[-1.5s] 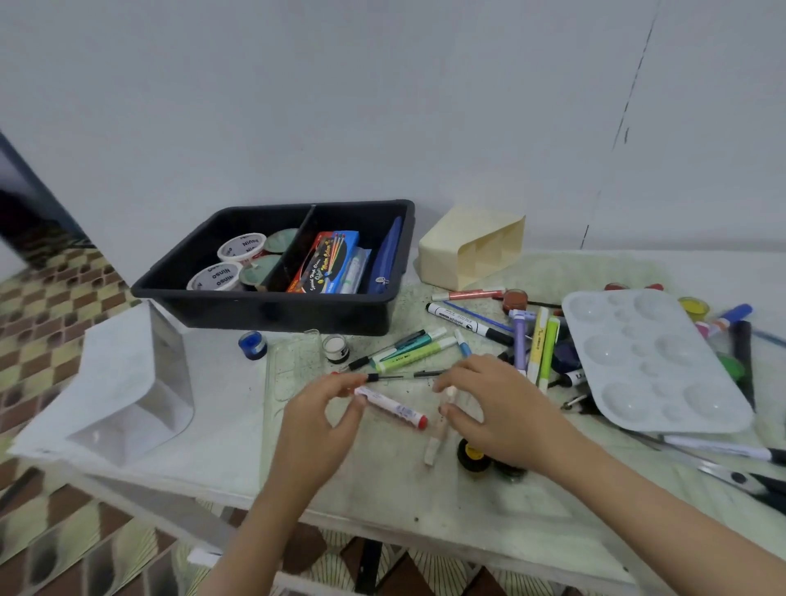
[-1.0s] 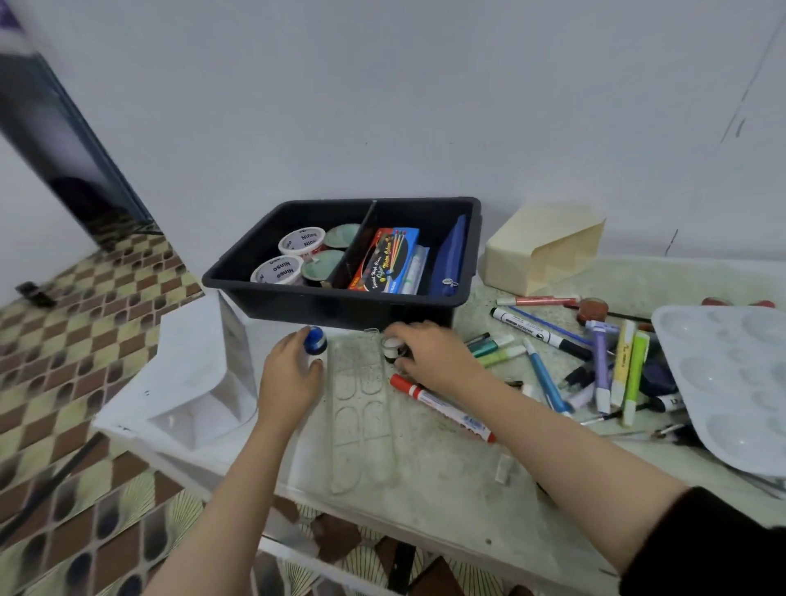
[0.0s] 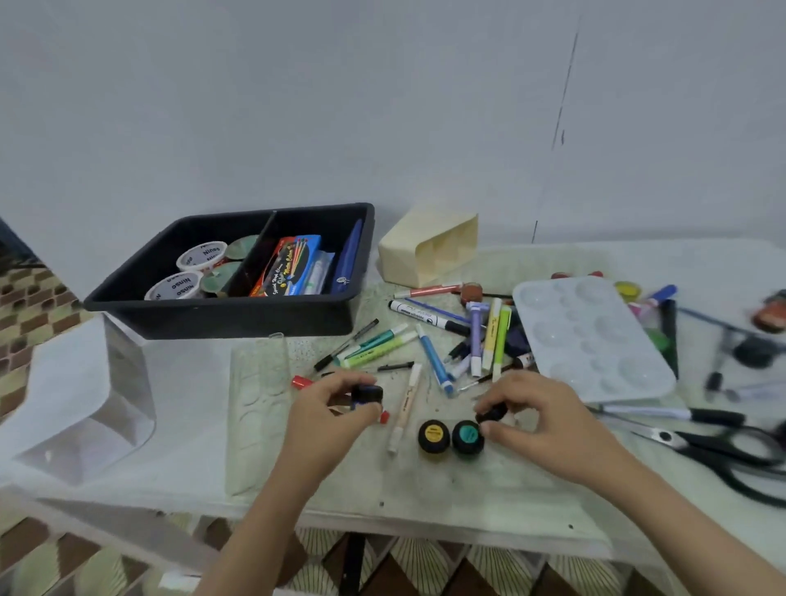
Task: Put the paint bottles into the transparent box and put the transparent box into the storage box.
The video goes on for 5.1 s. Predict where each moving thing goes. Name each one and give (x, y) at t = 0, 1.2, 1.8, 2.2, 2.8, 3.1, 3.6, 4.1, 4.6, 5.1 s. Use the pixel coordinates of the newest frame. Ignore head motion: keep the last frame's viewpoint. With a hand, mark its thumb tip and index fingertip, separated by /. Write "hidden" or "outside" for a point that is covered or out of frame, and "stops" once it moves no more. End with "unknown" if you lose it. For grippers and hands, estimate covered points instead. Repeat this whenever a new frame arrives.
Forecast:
blue paint bottle: (366, 396) (437, 471) stops
white paint bottle: (491, 412) (478, 471) stops
dark indigo paint bottle: (516, 339) (516, 339) (519, 340) (521, 321) (569, 399) (556, 431) (545, 440) (540, 439) stops
brown paint bottle: (470, 292) (470, 292) (470, 292) (470, 292) (474, 283) (481, 295) (513, 421) (504, 437) stops
white paint palette: (589, 338) (589, 338) (589, 338) (589, 338) (589, 338) (589, 338) (589, 338) (589, 338) (591, 355) (582, 342)
left hand: (372, 406)/(374, 378) (452, 479)/(457, 459) (437, 355)/(445, 337) (454, 306)/(458, 289) (480, 281)/(472, 277) (480, 288)/(491, 290) (519, 438)/(540, 402) (532, 456)/(522, 418) (518, 445)/(522, 418) (484, 409)/(493, 392)
right hand: (476, 426)/(470, 413) (477, 473)/(464, 443) (511, 339)/(511, 317) (507, 320)/(523, 313) (573, 405)/(561, 380) (563, 448)/(539, 407) (550, 457)/(529, 416) (543, 449)/(531, 412) (638, 385)/(633, 358) (637, 357)/(628, 348)

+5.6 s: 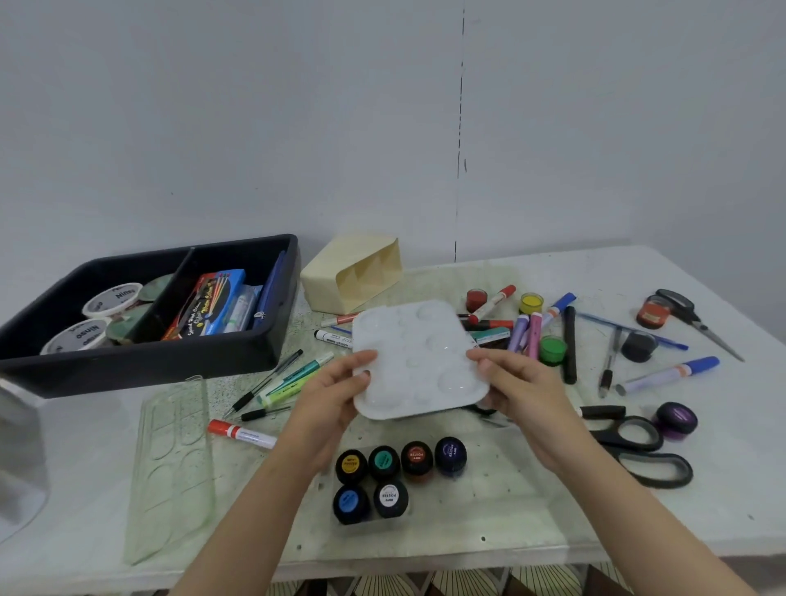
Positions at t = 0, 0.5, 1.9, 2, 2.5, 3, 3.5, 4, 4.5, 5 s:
green paint bottle: (553, 350) (555, 349) (529, 417) (520, 433) (477, 477) (467, 485) (458, 488) stops
red paint bottle: (476, 300) (476, 300) (439, 336) (437, 372) (430, 480) (423, 493) stops
purple paint bottle: (674, 420) (674, 420) (674, 420) (674, 420) (674, 420) (674, 420) (674, 420) (674, 420) (715, 411) (671, 415)
white paint palette: (418, 359) (371, 371) (358, 375) stops
left hand: (369, 379)/(378, 358) (348, 362)/(345, 341) (434, 330)/(445, 323) (427, 370)/(444, 356) (438, 512)/(449, 462) (438, 499)/(447, 473) (432, 505)/(436, 482) (524, 408)/(532, 399) (522, 311)/(541, 285) (523, 288)/(530, 295)
right hand: (480, 365)/(469, 355) (550, 356)/(548, 328) (524, 428)/(518, 404) (517, 446)/(502, 412) (473, 492)/(460, 456) (463, 496)/(445, 468) (458, 488)/(450, 457) (669, 436)/(641, 391) (684, 414)/(693, 385) (649, 418)/(658, 401)

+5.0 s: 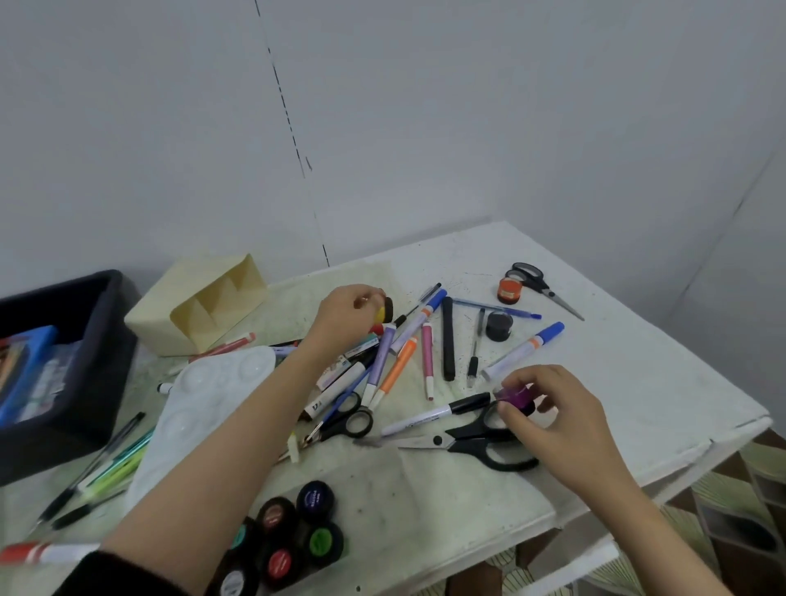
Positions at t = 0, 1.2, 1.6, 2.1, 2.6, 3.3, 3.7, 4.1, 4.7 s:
yellow paint bottle: (382, 311) (345, 486) (347, 486) (349, 482) (345, 488) (350, 482) stops
purple paint bottle: (517, 398) (381, 509) (376, 514) (355, 531) (359, 526) stops
black paint bottle: (499, 326) (499, 326) (499, 326) (499, 326) (499, 326) (499, 326) (499, 326) (492, 323) (385, 417)
orange paint bottle: (508, 290) (508, 290) (508, 290) (508, 290) (508, 290) (508, 290) (509, 291) (526, 299) (474, 420)
left hand: (377, 292)/(387, 297) (352, 506)/(355, 473) (353, 504)/(347, 489) (345, 497)/(350, 493) (338, 503)/(360, 468) (378, 413)/(393, 406) (465, 326)/(476, 300) (498, 329)/(503, 308) (391, 435)/(400, 395)
right hand: (501, 405)/(502, 390) (373, 537)/(359, 493) (371, 542)/(359, 502) (355, 541)/(350, 518) (364, 527)/(347, 490) (452, 389)/(442, 375) (527, 301)/(495, 274) (514, 309)/(526, 288) (459, 431)/(456, 411)

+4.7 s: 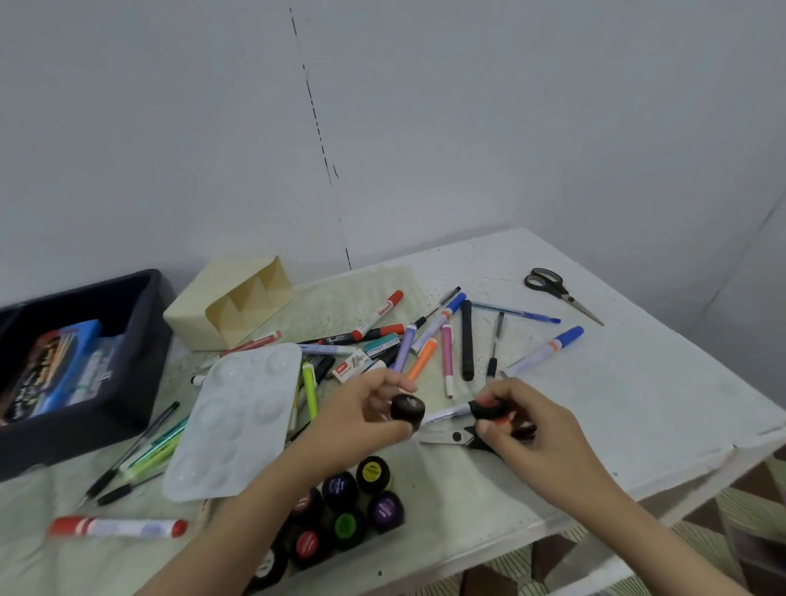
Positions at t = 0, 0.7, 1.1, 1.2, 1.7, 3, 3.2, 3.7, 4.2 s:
black paint bottle: (407, 410) (401, 450) (404, 460) stops
orange paint bottle: (494, 414) (428, 484) (430, 494) (429, 493) (418, 489) stops
left hand: (412, 427)/(422, 389) (402, 473)/(410, 432) (406, 473)/(412, 436) (404, 474)/(412, 437) (364, 463)/(376, 435) outside/(20, 593) outside (123, 570)/(112, 531) (50, 546)/(88, 502)
right hand: (478, 424)/(476, 405) (420, 502)/(413, 464) (424, 513)/(418, 472) (423, 514)/(417, 473) (410, 514)/(394, 480) (408, 468)/(385, 459) (406, 474)/(383, 464) (385, 494)/(362, 480) (384, 488)/(358, 470)

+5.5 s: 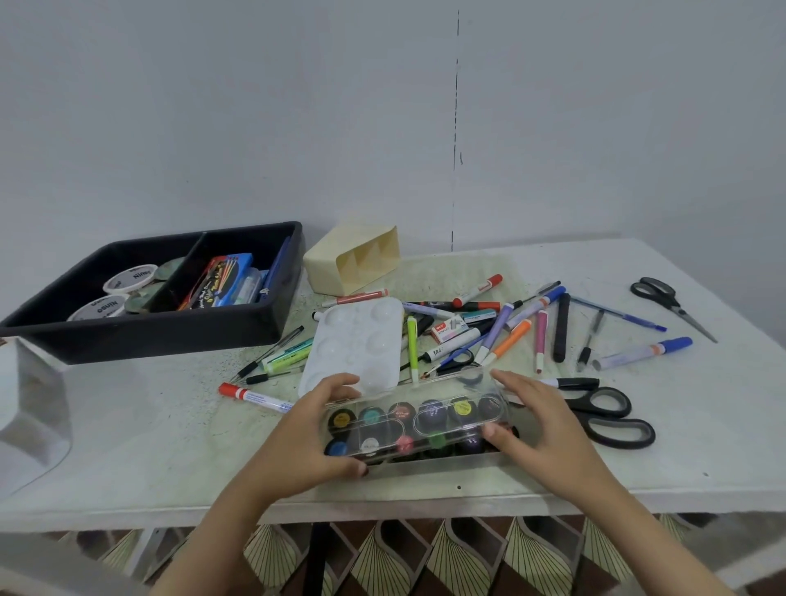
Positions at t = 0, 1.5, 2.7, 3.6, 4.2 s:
blue paint bottle: (336, 450) (336, 450) (336, 450) (344, 485) (353, 487)
white paint bottle: (370, 446) (370, 446) (370, 446) (376, 476) (386, 471)
brown paint bottle: (402, 413) (402, 413) (402, 413) (401, 432) (405, 424)
red paint bottle: (404, 444) (404, 444) (404, 444) (412, 464) (419, 455)
purple paint bottle: (470, 440) (470, 440) (470, 440) (476, 442) (481, 422)
black paint bottle: (491, 406) (491, 406) (491, 406) (487, 406) (489, 383)
orange paint bottle: (503, 434) (503, 434) (503, 434) (505, 432) (511, 409)
transparent box lid: (415, 418) (419, 425) (416, 429) (424, 446) (433, 435)
left hand: (373, 472)/(365, 378) (351, 451)/(330, 394) (343, 451)/(321, 399) (396, 518)/(397, 418) (405, 499)/(398, 414)
right hand: (483, 427)/(486, 367) (502, 435)/(511, 369) (500, 438)/(541, 371) (502, 435)/(515, 368) (495, 430)/(524, 366)

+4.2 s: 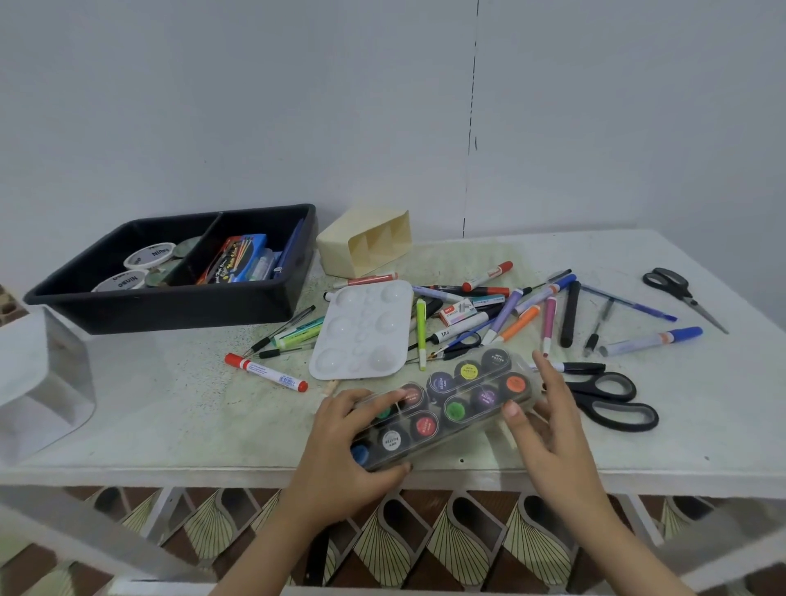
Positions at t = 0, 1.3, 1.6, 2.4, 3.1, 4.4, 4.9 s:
blue paint bottle: (360, 453) (284, 336) (251, 283) (233, 276) (208, 274) stops
white paint bottle: (392, 440) (287, 306) (250, 263) (229, 260) (213, 261) stops
dark indigo paint bottle: (441, 383) (268, 249) (226, 225) (206, 234) (193, 234) stops
brown paint bottle: (411, 397) (268, 275) (230, 243) (213, 250) (202, 250) stops
green paint bottle: (456, 410) (300, 258) (257, 233) (231, 235) (214, 233) stops
red paint bottle: (425, 426) (294, 279) (251, 246) (229, 247) (214, 246) stops
yellow paint bottle: (468, 371) (286, 236) (245, 220) (222, 230) stops
purple paint bottle: (486, 397) (302, 238) (257, 221) (230, 225) (215, 224) stops
black paint bottle: (495, 360) (294, 222) (252, 212) (226, 221) stops
orange paint bottle: (516, 385) (316, 224) (272, 214) (243, 219) stops
white paint palette: (362, 329) (362, 329) (362, 329) (362, 329) (362, 329) (242, 218) (256, 248)
transparent box lid: (438, 404) (279, 273) (238, 247) (220, 246) (207, 245) stops
transparent box: (440, 413) (281, 279) (238, 258) (221, 252) (205, 248) stops
left hand: (410, 467)/(406, 386) (256, 303)/(264, 274) (194, 253)/(206, 226) (182, 282)/(183, 252) (183, 281)/(193, 255) stops
right hand: (500, 402)/(531, 344) (293, 304)/(312, 256) (255, 265)/(274, 233) (225, 255)/(243, 232) (270, 249)/(276, 230) (269, 203)/(276, 171) (273, 240)/(283, 230)

